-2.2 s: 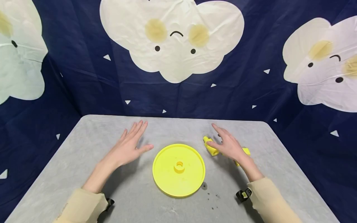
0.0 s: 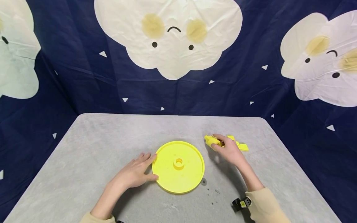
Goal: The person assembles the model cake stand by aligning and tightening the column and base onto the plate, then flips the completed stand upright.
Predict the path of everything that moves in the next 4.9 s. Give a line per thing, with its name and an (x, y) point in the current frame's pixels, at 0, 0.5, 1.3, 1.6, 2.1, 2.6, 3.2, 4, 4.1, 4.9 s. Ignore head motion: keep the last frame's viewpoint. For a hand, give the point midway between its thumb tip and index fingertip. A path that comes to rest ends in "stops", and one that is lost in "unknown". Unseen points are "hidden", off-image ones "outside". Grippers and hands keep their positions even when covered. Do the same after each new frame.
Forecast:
yellow cylindrical column: (214, 142) (214, 143) (202, 144) (195, 146) (188, 151) (184, 155) (182, 156) stops
right hand: (208, 140) (210, 140) (197, 140) (191, 142) (183, 147) (179, 151) (175, 152) (176, 149) stops

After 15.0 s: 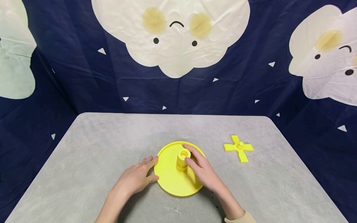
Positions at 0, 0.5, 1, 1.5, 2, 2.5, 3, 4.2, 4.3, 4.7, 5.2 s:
yellow cross-shaped base: (239, 147) (239, 147) (239, 147) (239, 147) (239, 147) (239, 147) (239, 147) (239, 147) (239, 147) (238, 144) (236, 140)
right hand: (179, 152) (178, 152) (177, 154) (176, 154) (183, 151) (204, 146) (223, 145) (236, 152) (236, 152) (238, 146) (236, 135)

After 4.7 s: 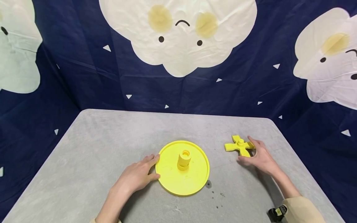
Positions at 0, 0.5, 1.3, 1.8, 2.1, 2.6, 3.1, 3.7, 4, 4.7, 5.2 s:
yellow cross-shaped base: (240, 146) (238, 141) (232, 135) (217, 136) (206, 140) (196, 146) (190, 151) (186, 154) (186, 155) (187, 151) (188, 152)
right hand: (239, 147) (238, 136) (230, 124) (210, 126) (197, 132) (182, 142) (174, 149) (169, 153) (167, 156) (182, 147) (191, 149)

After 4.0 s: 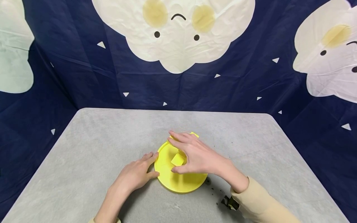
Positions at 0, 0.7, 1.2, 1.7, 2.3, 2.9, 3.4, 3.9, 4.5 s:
right hand: (165, 154) (181, 144) (189, 146) (192, 152) (194, 151) (190, 146) (192, 146) (193, 150) (189, 146)

